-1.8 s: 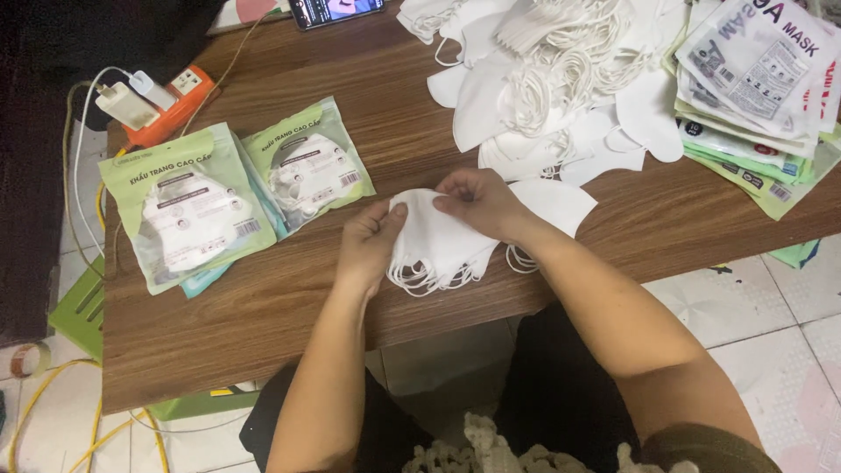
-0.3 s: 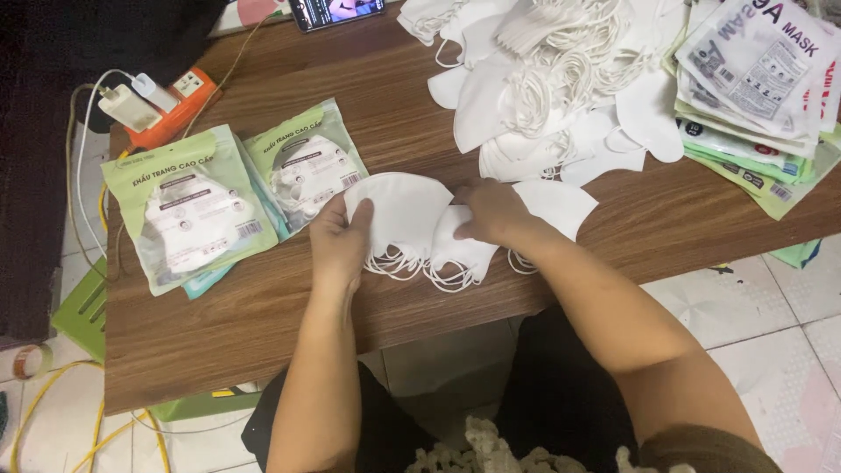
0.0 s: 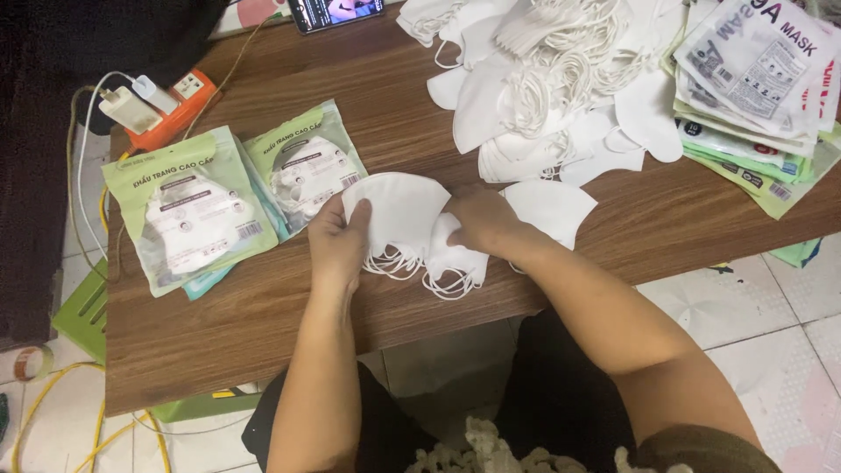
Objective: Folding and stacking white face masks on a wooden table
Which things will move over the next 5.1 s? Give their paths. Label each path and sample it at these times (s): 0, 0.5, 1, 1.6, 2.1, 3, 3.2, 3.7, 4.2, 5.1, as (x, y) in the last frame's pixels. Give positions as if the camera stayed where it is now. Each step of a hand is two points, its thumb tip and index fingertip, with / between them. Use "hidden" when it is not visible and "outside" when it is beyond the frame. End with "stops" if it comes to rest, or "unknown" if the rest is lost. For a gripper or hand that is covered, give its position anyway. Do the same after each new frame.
stack of white face masks: (397, 217) (384, 214) (404, 230) (422, 234) (405, 216) (390, 210) (391, 211) (409, 222) (393, 225) (419, 232)
small bunch of white face masks: (457, 252) (457, 252) (457, 252) (457, 252) (457, 252) (455, 233) (470, 210) (502, 188) hidden hidden
white folded face mask: hidden hidden hidden hidden hidden hidden hidden (506, 178) (458, 218) hidden
left hand: (369, 200)/(369, 187) (354, 200)/(352, 184) (391, 209)/(395, 195) (391, 204)/(405, 199) (372, 210)/(377, 182) (355, 206)/(361, 186) (357, 207)/(364, 187) (378, 212)/(386, 195) (376, 195)/(390, 201) (392, 208)/(397, 205)
right hand: (447, 241)/(445, 215) (470, 186)/(466, 176) (435, 201)/(434, 196) (431, 205)/(434, 199) (450, 185)/(449, 182) (459, 215)/(460, 199) (478, 197)/(479, 178) (522, 163)/(517, 159) (464, 189)/(461, 178) (512, 190)/(517, 157)

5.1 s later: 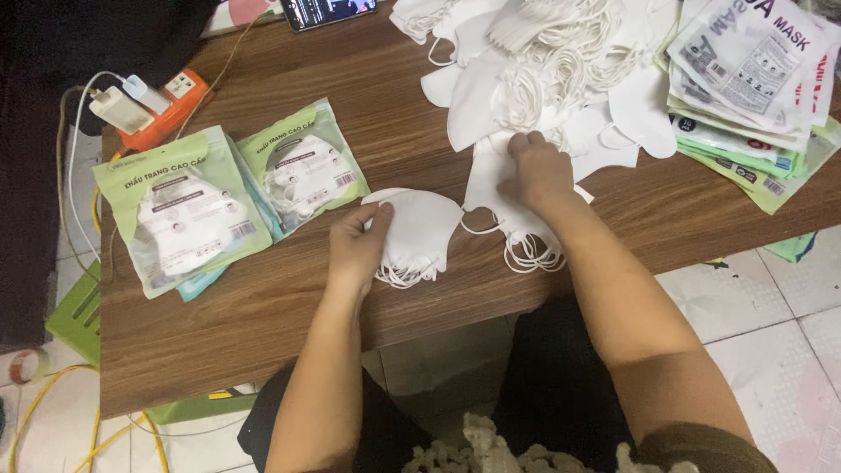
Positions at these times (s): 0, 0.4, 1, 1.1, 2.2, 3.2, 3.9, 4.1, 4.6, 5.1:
stack of white face masks: (415, 230) (403, 226) (421, 237) (424, 236) (422, 228) (415, 234) (423, 241) (431, 243) (429, 242) (420, 240)
white folded face mask: (499, 181) (475, 170) (442, 234) (440, 233) hidden hidden hidden hidden hidden hidden
left hand: (388, 206)/(393, 203) (377, 203)/(382, 202) (403, 208)/(408, 206) (404, 208)/(409, 208) (393, 204)/(398, 203) (400, 206)/(404, 204) (412, 211)/(418, 211) (405, 210)/(414, 211) stops
right hand: (509, 187)/(513, 154) (484, 155)/(486, 145) (436, 211)/(436, 202) (437, 207)/(438, 198) (496, 188)/(486, 176) (453, 196)/(444, 178) (439, 211)/(433, 196) (437, 206)/(433, 194) (432, 196)/(419, 178) (449, 196)/(438, 173)

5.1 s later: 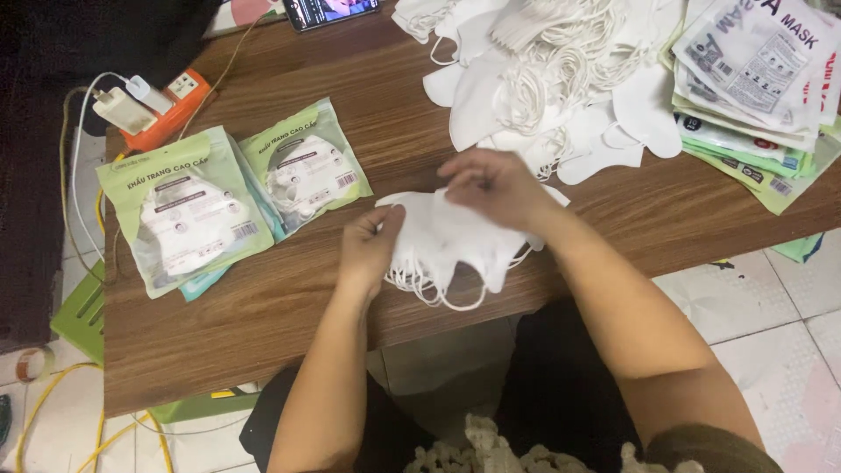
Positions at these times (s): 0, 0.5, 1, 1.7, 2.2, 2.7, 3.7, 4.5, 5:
stack of white face masks: (420, 240) (437, 247) (428, 235) (424, 240) (415, 237) (422, 240) (401, 226) stops
white folded face mask: (534, 206) (534, 206) (513, 215) (509, 228) (488, 230) hidden hidden hidden hidden
bundle of white face masks: hidden hidden hidden hidden hidden (511, 113) (494, 118) (515, 154) (519, 173)
left hand: (404, 209)/(411, 211) (420, 216)/(419, 215) (401, 216)/(396, 199) (398, 225)/(405, 210) (400, 218)/(404, 207) (409, 217)/(411, 217) (377, 203)/(383, 204) (385, 204)/(390, 204) (392, 204)/(397, 205)
right hand: (449, 197)/(438, 174) (432, 193)/(431, 181) (506, 206)/(508, 170) (497, 219)/(496, 195) (478, 214)/(469, 198) (445, 186)/(448, 172) (518, 116)/(528, 101) (524, 162)/(538, 149) (537, 180)/(570, 163)

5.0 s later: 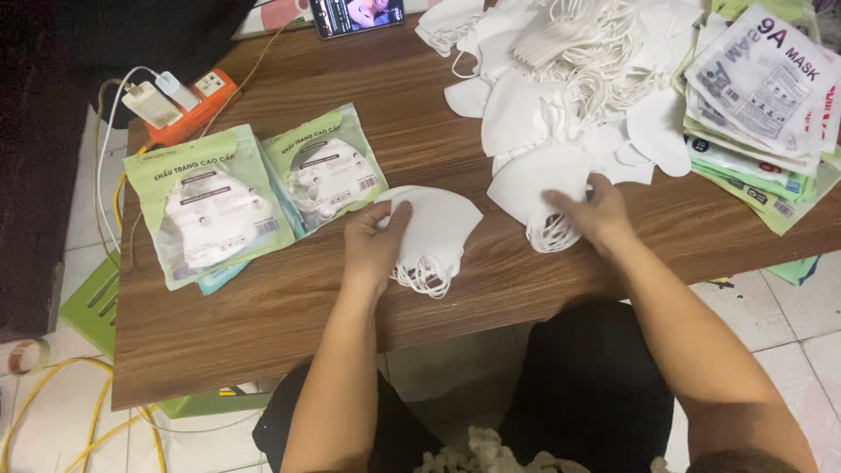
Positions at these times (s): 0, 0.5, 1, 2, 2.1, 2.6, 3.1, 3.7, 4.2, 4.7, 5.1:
stack of white face masks: (432, 231) (471, 252) (497, 238) (489, 207) (485, 207) (480, 214) (470, 237) (549, 181) (562, 175) stops
thin stack of white face masks: hidden hidden hidden hidden hidden hidden (384, 188) (416, 209) stops
bundle of white face masks: (539, 187) (533, 194) (529, 195) (556, 186) (556, 186) (556, 186) (556, 186) hidden hidden hidden hidden
white folded face mask: hidden hidden hidden hidden hidden hidden hidden hidden (539, 180) (536, 177) (518, 167)
left hand: (420, 208)/(424, 209) (441, 218)/(441, 219) (452, 214)/(452, 214) (416, 196)/(431, 195) (416, 197)/(430, 194) (414, 196)/(428, 194) (333, 182)/(346, 177) (373, 189)/(387, 186) (385, 191)/(397, 188) stops
right hand: (556, 193)/(588, 180) (536, 203)/(519, 149) (529, 182)/(524, 163) (471, 185)/(472, 185) (469, 187)/(469, 187) (462, 184)/(458, 189) (458, 249)/(458, 201) (540, 192)/(538, 143) (547, 159)/(540, 148) (546, 154)/(541, 149) (534, 140)/(535, 133)

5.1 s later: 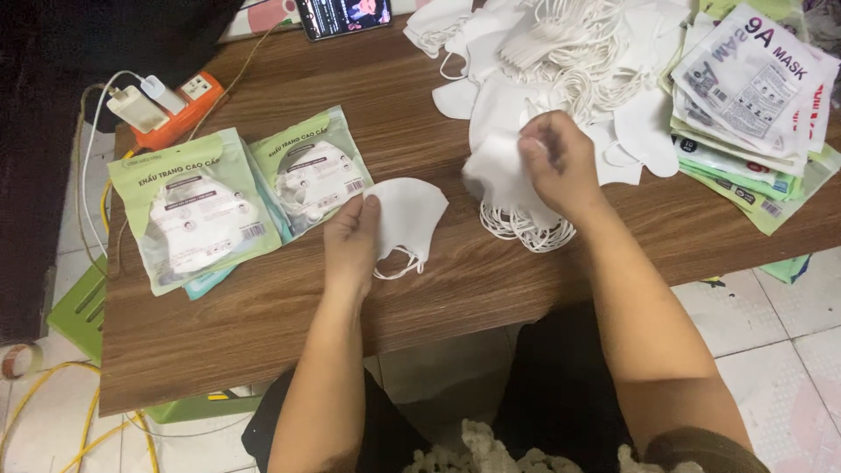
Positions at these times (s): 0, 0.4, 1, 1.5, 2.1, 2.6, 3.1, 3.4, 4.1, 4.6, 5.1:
thin stack of white face masks: (405, 221) (424, 235) (435, 240) (434, 234) (433, 230) (402, 220) (433, 237) (437, 242) (436, 237) (424, 233) (438, 242)
white folded face mask: (506, 171) (450, 235) (443, 241) hidden hidden hidden hidden hidden hidden hidden hidden
white folded face mask: hidden hidden hidden hidden (524, 181) (493, 192) (446, 237) (444, 242) hidden hidden hidden
white folded face mask: hidden hidden hidden hidden hidden hidden hidden hidden (523, 183) (519, 184) (456, 243)
left hand: (373, 197)/(386, 191) (409, 209)/(420, 206) (425, 216)/(430, 208) (408, 212)/(416, 204) (404, 209)/(412, 200) (374, 205)/(380, 196) (408, 208)/(420, 204) (410, 209)/(422, 206) (410, 210)/(418, 203) (401, 205)/(408, 199) (415, 211)/(423, 207)
right hand: (522, 144)/(522, 136) (449, 200)/(443, 193) (437, 205)/(440, 194) (446, 194)/(444, 187) (521, 186)/(531, 150) (501, 164)/(503, 152) (441, 207)/(443, 197) (436, 213)/(437, 201) (512, 194)/(521, 148) (519, 158)/(517, 150) (439, 213)/(442, 202)

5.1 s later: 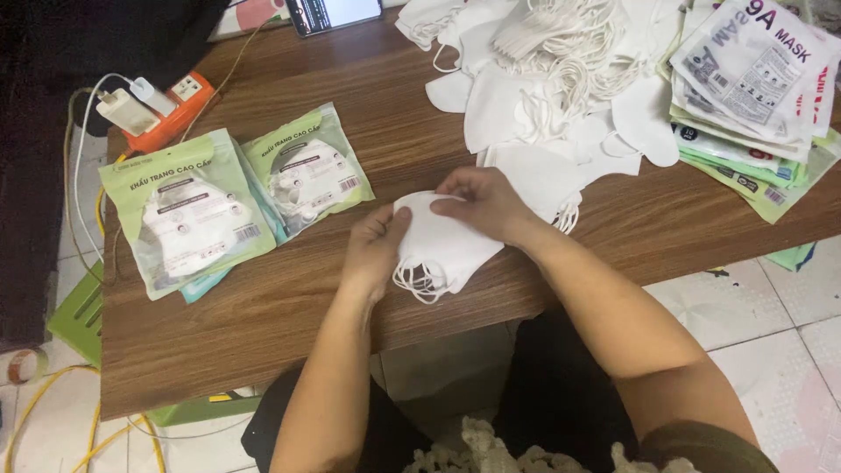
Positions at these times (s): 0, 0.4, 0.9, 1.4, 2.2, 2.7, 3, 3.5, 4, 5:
thin stack of white face masks: (434, 239) (439, 246) (430, 234) (429, 234) (405, 224) (433, 239) (437, 241) (433, 235) (430, 232) (437, 243)
white folded face mask: hidden hidden hidden (521, 178) (491, 181) (449, 239) (447, 241) hidden hidden hidden
left hand: (409, 208)/(418, 203) (424, 213)/(430, 207) (405, 209)/(410, 200) (404, 209)/(410, 200) (381, 203)/(385, 192) (413, 210)/(420, 201) (413, 212)/(424, 205) (407, 210)/(411, 202) (407, 208)/(409, 200) (418, 214)/(423, 205)
right hand: (434, 210)/(436, 198) (427, 217)/(432, 205) (517, 173)/(521, 141) (522, 182)/(530, 153) (481, 169)/(488, 157) (431, 214)/(433, 207) (431, 219)/(434, 208) (470, 187)/(469, 175) (513, 186)/(517, 149) (434, 218)/(436, 206)

